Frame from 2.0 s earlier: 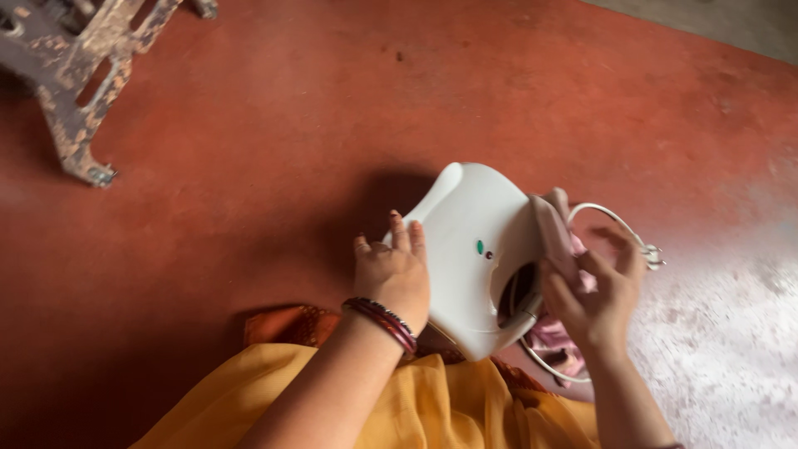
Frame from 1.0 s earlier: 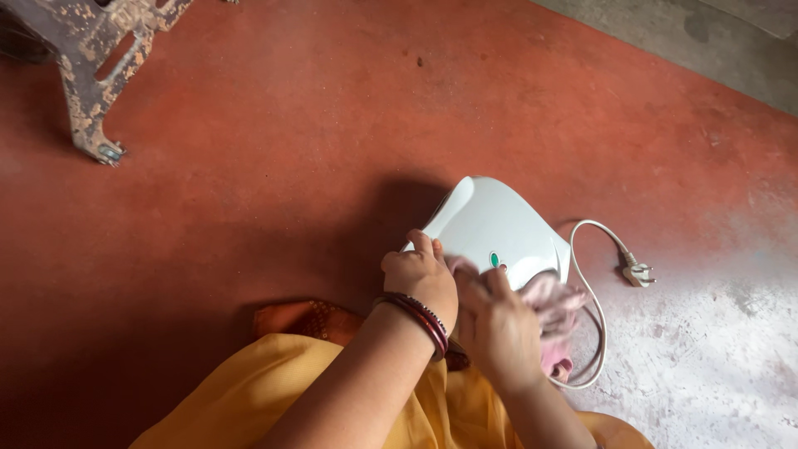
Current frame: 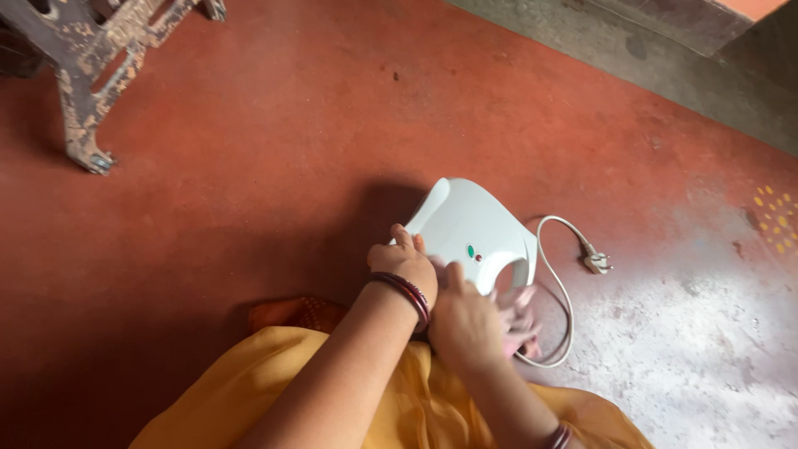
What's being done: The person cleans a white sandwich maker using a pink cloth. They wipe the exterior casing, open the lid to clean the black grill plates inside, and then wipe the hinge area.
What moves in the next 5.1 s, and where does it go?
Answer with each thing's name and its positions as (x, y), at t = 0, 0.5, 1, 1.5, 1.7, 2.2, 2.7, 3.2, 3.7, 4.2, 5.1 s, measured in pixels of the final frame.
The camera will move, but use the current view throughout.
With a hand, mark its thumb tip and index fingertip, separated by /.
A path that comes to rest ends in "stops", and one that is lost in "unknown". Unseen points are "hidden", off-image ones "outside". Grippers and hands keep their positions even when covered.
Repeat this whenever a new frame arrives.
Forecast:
pink cloth: (514, 319) (521, 297) (517, 301) (466, 337) (466, 343) (498, 346) (600, 374) (641, 380) stops
left hand: (415, 287)/(412, 237) (411, 292)/(414, 238) (413, 293)/(412, 240) (411, 268)/(420, 230) (413, 282)/(416, 235) (401, 306)/(414, 230) (451, 313)/(465, 262) (477, 335)/(502, 300) (530, 319)/(505, 288) (525, 321)/(498, 306) (479, 330)/(473, 337)
right hand: (441, 299)/(438, 279) (462, 277)/(451, 246) (449, 260)/(453, 230) (448, 250)/(455, 225) (449, 264)/(455, 242) (470, 342)/(470, 305) (600, 337)/(605, 328) (537, 284)/(502, 284) (549, 282)/(528, 268) (542, 288)/(526, 283) (504, 307)/(516, 313)

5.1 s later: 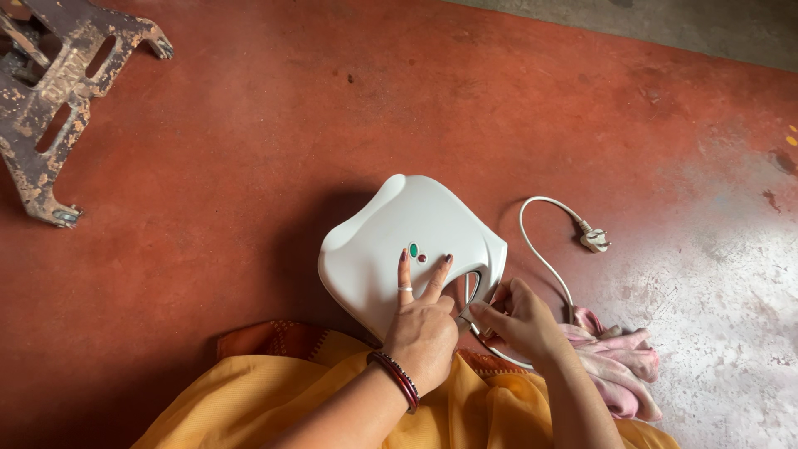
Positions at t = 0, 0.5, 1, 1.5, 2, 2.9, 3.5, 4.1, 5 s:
white sandwich maker: (409, 259) (419, 256) (389, 249) (385, 250) (382, 246) (377, 244) (375, 243) (374, 246) (381, 245)
pink cloth: (616, 364) (616, 364) (616, 364) (607, 370) (559, 301) (534, 310) (532, 309) (524, 311) (544, 351)
left hand: (440, 336)/(437, 344) (428, 248)/(413, 227) (321, 191)/(317, 213) (315, 194)/(274, 132) (416, 362)/(428, 306) (403, 385)/(424, 316) (405, 385)/(424, 316) (404, 388)/(423, 317) (405, 359)/(422, 316)
right hand: (475, 305)/(492, 308) (477, 305)/(493, 309) (515, 304)/(532, 288) (539, 321)/(546, 313) (478, 302)/(471, 266) (504, 285)/(489, 252) (502, 277)/(491, 247) (507, 276)/(494, 248) (483, 366)/(463, 341)

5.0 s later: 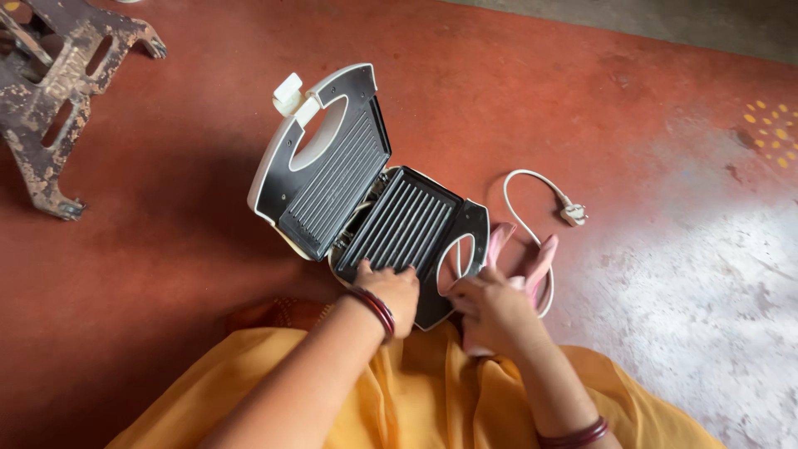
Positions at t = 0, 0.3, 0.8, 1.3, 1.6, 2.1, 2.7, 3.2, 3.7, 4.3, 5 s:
pink cloth: (511, 277) (514, 305) (490, 315) (492, 293) (492, 286) (475, 283) (462, 286) (442, 298) (438, 304) (451, 313) (411, 292)
left hand: (397, 311)/(412, 276) (371, 336)/(388, 290) (365, 324)/(383, 273) (343, 299)/(356, 257) (325, 288)/(332, 267) (331, 299)/(335, 279) (330, 306)/(335, 274) (328, 306)/(331, 263) (330, 310)/(335, 266) (327, 307)/(331, 278) (339, 312)/(333, 270)
right hand: (468, 316)/(450, 296) (459, 309)/(440, 283) (453, 372)/(410, 352) (444, 313)/(414, 285) (444, 290)/(415, 270) (406, 298)/(375, 284) (409, 281)/(377, 266) (365, 308)/(344, 286) (358, 317)/(347, 281) (397, 337)/(382, 321) (407, 224)/(393, 198)

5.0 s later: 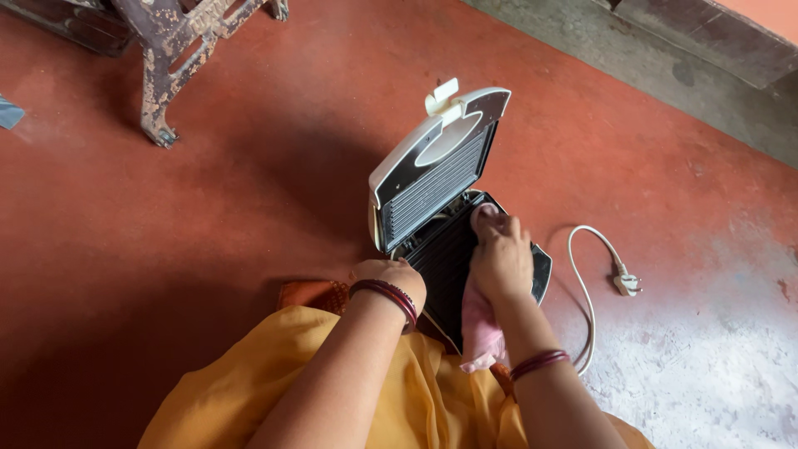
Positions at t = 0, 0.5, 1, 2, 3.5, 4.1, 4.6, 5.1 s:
pink cloth: (481, 314) (466, 340) (486, 311) (471, 353) (474, 345) (486, 328) (463, 351) (474, 343)
left hand: (402, 312)/(400, 268) (410, 301)/(406, 271) (415, 294)/(426, 261) (435, 314)/(437, 258) (441, 333)/(442, 248) (440, 335)/(439, 247) (425, 319)/(436, 253) (377, 257)/(376, 241)
right hand: (483, 245)/(475, 216) (453, 280)/(439, 232) (503, 244)/(500, 216) (489, 305)/(491, 265) (462, 320)/(457, 282) (502, 279)/(529, 252) (479, 314)/(479, 276) (497, 294)/(486, 262)

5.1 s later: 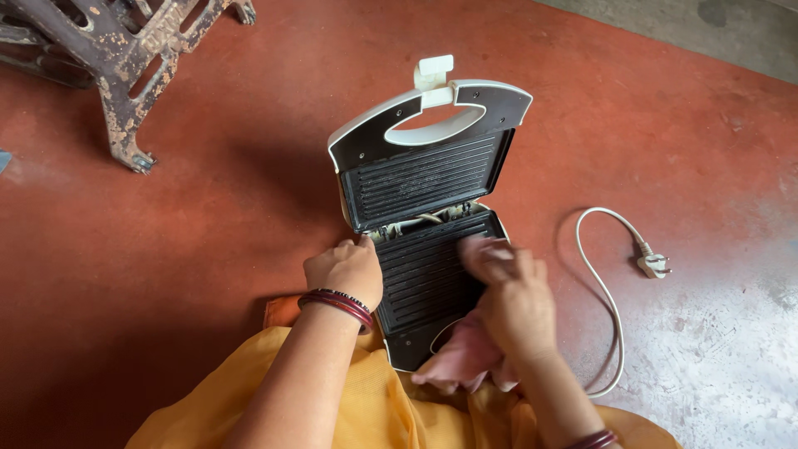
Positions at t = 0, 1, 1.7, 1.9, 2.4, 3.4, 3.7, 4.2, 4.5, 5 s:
pink cloth: (471, 343) (451, 353) (451, 351) (481, 347) (451, 349) (451, 356) (475, 332) (452, 346) (461, 339) (470, 337)
left hand: (360, 263)/(359, 246) (375, 282)/(362, 240) (377, 288)/(364, 243) (379, 295)/(365, 252) (377, 289)/(365, 243) (377, 293)/(365, 244) (377, 297)/(371, 246) (373, 318)/(370, 248) (374, 327)/(384, 256) (382, 302)/(389, 255)
right hand: (492, 288)/(477, 255) (432, 323)/(419, 283) (439, 323)/(428, 274) (420, 334)/(389, 304) (446, 310)/(452, 257) (442, 313)/(407, 287) (488, 281)/(493, 237) (464, 292)/(428, 262) (469, 297)/(465, 251) (488, 288)/(488, 254)

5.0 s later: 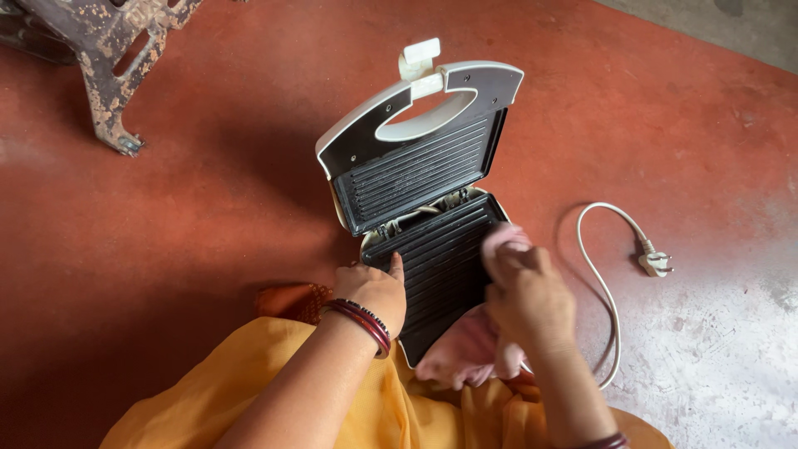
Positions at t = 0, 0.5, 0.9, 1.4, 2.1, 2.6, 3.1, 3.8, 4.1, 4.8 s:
pink cloth: (474, 337) (457, 349) (464, 339) (496, 345) (470, 345) (479, 356) (486, 362) (473, 359) (505, 357) (463, 340)
left hand: (384, 299)/(393, 250) (385, 312)/(392, 251) (387, 311)/(397, 253) (410, 318)/(400, 245) (392, 296)/(411, 257) (394, 295)/(412, 256) (396, 295)/(415, 258) stops
right hand: (494, 288)/(494, 252) (444, 325)/(418, 300) (472, 302)/(470, 257) (517, 324)/(523, 281) (465, 365)/(463, 321) (450, 413)/(441, 389) (500, 344)/(513, 298) (439, 405)/(439, 347) (510, 325)/(536, 307) (445, 380)/(446, 334)

